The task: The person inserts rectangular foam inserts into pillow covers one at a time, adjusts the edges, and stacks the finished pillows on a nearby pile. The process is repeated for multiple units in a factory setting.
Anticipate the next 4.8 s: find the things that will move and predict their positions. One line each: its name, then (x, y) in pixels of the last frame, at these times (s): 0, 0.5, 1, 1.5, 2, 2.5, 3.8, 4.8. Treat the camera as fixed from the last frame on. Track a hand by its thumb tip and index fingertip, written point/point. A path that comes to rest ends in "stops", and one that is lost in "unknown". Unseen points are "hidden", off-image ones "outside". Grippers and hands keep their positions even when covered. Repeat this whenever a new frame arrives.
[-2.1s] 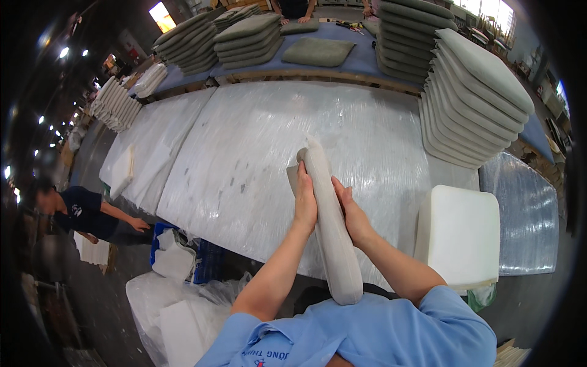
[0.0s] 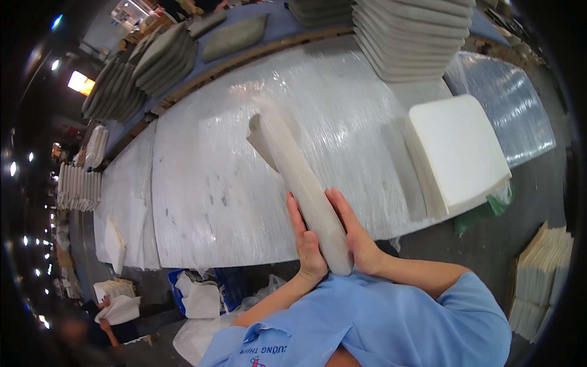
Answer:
light grey covered cushion: (304, 188) (289, 190) (294, 187) (294, 185) (291, 188) (283, 186) (292, 188) (293, 178)
left hand: (312, 238)/(292, 198) (289, 208)/(273, 183) (253, 138)/(246, 126) (245, 128)/(258, 129) (242, 124)/(258, 128) (238, 122)/(251, 122) (242, 120)/(262, 122) (256, 98)/(257, 112)
right hand: (346, 238)/(331, 195) (311, 206)/(304, 172) (258, 90)/(256, 102) (257, 90)/(266, 111) (260, 98)/(269, 116) (249, 93)/(264, 111) (248, 96)/(265, 107) (268, 107)/(267, 121)

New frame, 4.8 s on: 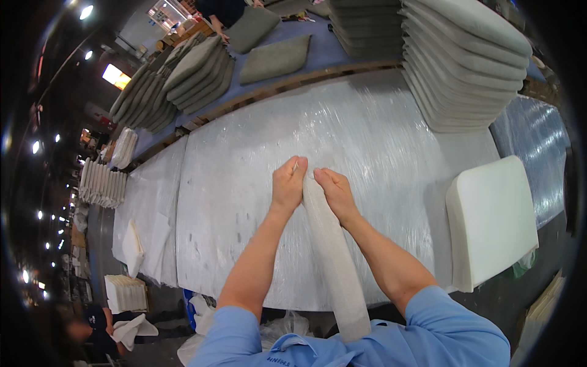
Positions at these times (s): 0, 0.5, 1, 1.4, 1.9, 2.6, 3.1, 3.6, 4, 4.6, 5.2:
light grey covered cushion: (334, 254) (337, 250) (334, 250) (332, 249) (330, 218) (299, 254) (312, 256) (371, 253) (371, 250) (384, 249) (374, 248)
left hand: (305, 156)/(304, 171) (302, 167)/(319, 175) (300, 166)/(315, 183) (294, 161)/(312, 174) (261, 156)/(281, 158) (286, 261)/(288, 233) (347, 317)/(311, 281) (340, 296)/(328, 276) (306, 250)/(303, 242) (360, 316)/(350, 293) (363, 319)/(343, 290)
right hand: (317, 169)/(314, 185) (333, 156)/(329, 162) (315, 144)/(322, 153) (306, 145)/(307, 149) (371, 263)/(375, 227) (312, 293)/(300, 256) (304, 212)/(291, 201) (404, 169)/(403, 156) (421, 238)/(419, 241) (393, 240)/(410, 205) (411, 140)/(404, 132)

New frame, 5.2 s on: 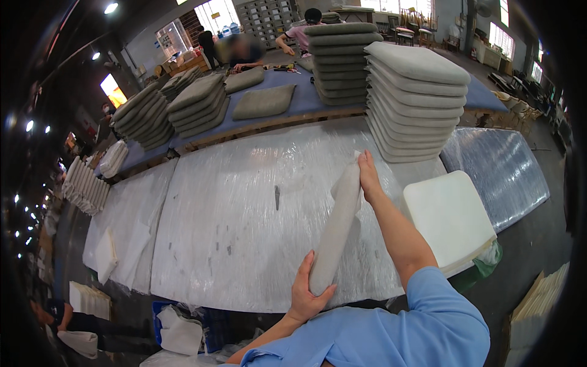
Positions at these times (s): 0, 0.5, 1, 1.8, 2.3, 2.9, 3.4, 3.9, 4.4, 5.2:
light grey covered cushion: (338, 227) (347, 232) (351, 234) (347, 229) (346, 227) (348, 222) (357, 223) (354, 220) (351, 218) (354, 223)
left hand: (333, 285)/(314, 254) (332, 271)/(331, 250) (345, 173)/(351, 167) (349, 164)/(353, 171) (348, 158)/(352, 166) (353, 146)/(343, 137) (357, 167)/(345, 157) (346, 145)/(342, 142) (342, 143)/(347, 148) (356, 154)/(361, 171)
right hand: (363, 152)/(360, 150) (365, 154)/(360, 170) (360, 151)/(360, 166) (363, 150)/(361, 167) (370, 157)/(369, 159) (362, 161)/(361, 152) unknown

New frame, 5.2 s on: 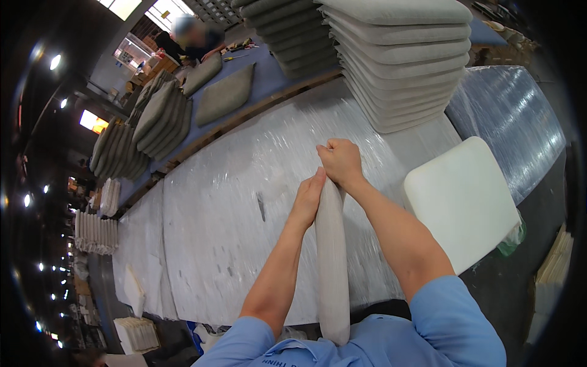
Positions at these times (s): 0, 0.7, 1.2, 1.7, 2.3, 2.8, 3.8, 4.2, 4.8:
light grey covered cushion: (332, 257) (334, 251) (332, 253) (335, 254) (333, 263) (309, 254) (297, 230) (300, 238) (321, 227)
left hand: (320, 167)/(334, 183) (311, 165)/(325, 168) (323, 152)/(321, 165) (325, 163)/(329, 171) (335, 173)/(337, 180) (282, 170)/(291, 175) (275, 150)/(284, 156) (281, 151)/(291, 160) (282, 154)/(301, 153)
right hand: (320, 147)/(329, 157) (323, 147)/(325, 159) (328, 165)/(325, 179) (338, 149)/(337, 160) (320, 147)/(330, 152) (317, 161)/(326, 158) (289, 271)/(283, 267) (277, 191)/(276, 198) (303, 132)/(301, 146)

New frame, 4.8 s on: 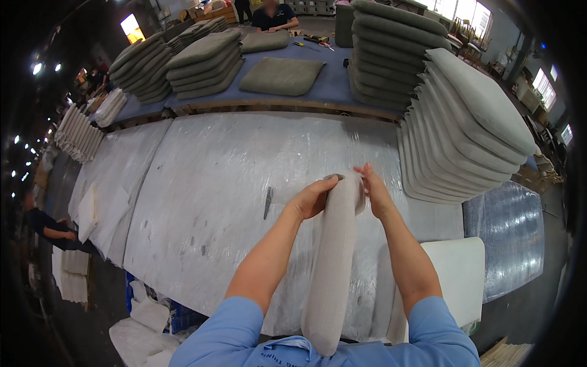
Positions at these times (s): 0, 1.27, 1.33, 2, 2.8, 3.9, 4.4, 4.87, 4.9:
light grey covered cushion: (334, 259) (345, 272) (347, 270) (310, 322) (305, 335) (313, 339) (310, 337) stops
left hand: (337, 174)/(347, 181) (310, 249)/(304, 239) (301, 268)/(301, 266) (227, 314)/(239, 311) (281, 334)/(276, 317) (291, 286)/(291, 287) (294, 284)/(294, 285) (269, 291)/(262, 289) (267, 290)/(260, 289)
right hand: (362, 164)/(350, 174) (379, 268)/(367, 263) (406, 241)/(388, 240) (399, 290)/(378, 296) (331, 327)/(336, 310) (333, 280)/(337, 281) (334, 276)/(335, 278) (345, 280)/(348, 282) (346, 278)/(348, 281)

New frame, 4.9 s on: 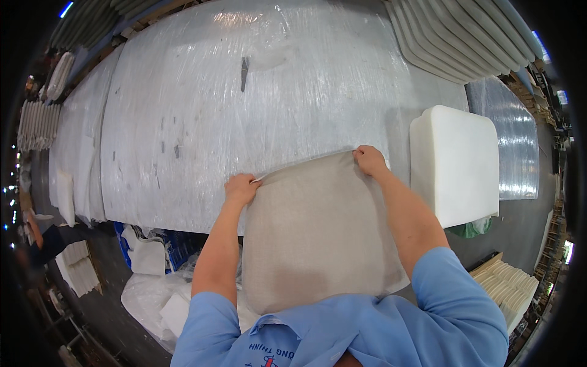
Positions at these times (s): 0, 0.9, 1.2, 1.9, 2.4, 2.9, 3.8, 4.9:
light grey covered cushion: (319, 232) (318, 227) (318, 232) (321, 229) (319, 227) (317, 224) (322, 204) (333, 188)
left hand: (263, 182)/(254, 183) (255, 170)/(252, 177) (258, 172)/(254, 178) (278, 250)/(278, 226) (289, 222)/(284, 200) (256, 201)/(258, 194) (191, 204)/(223, 195) (248, 171)/(278, 150)
right hand: (354, 153)/(357, 157) (354, 146)/(358, 154) (359, 148)/(360, 157) (364, 218)/(355, 197) (347, 219)/(344, 195) (365, 180)/(359, 173) (451, 165)/(411, 163) (383, 217)/(379, 200)

